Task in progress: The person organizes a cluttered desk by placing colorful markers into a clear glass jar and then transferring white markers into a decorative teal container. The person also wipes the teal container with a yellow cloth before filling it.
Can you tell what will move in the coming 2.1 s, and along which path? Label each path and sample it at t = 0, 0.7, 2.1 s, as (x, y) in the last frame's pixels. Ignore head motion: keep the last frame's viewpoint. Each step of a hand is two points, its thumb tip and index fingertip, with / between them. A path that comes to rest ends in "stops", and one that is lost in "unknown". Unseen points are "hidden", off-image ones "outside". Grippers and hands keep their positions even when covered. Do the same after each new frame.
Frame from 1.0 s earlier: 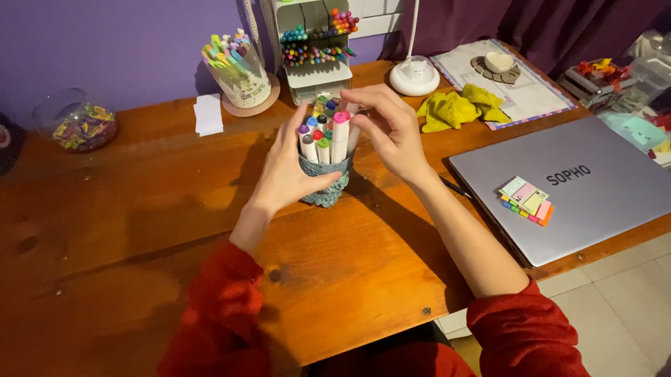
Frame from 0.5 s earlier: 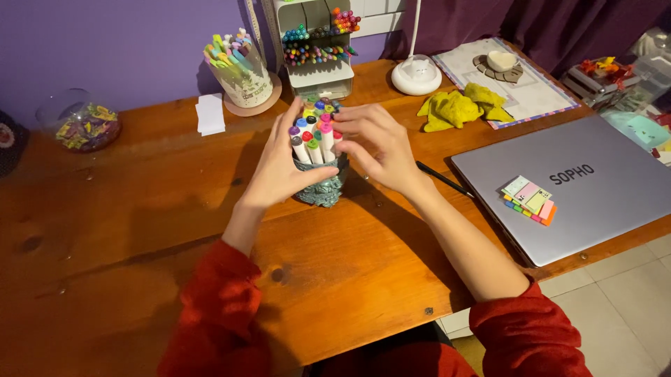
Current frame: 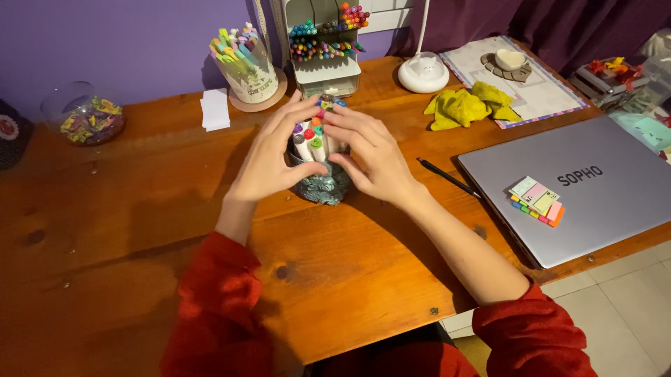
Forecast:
teal marker container: (322, 176) (322, 177) (136, 95)
left hand: (333, 177)/(321, 110) (336, 164)/(299, 83) (198, 235)/(189, 250)
right hand: (326, 156)/(319, 127) (327, 174)/(353, 95) (119, 111)/(155, 73)

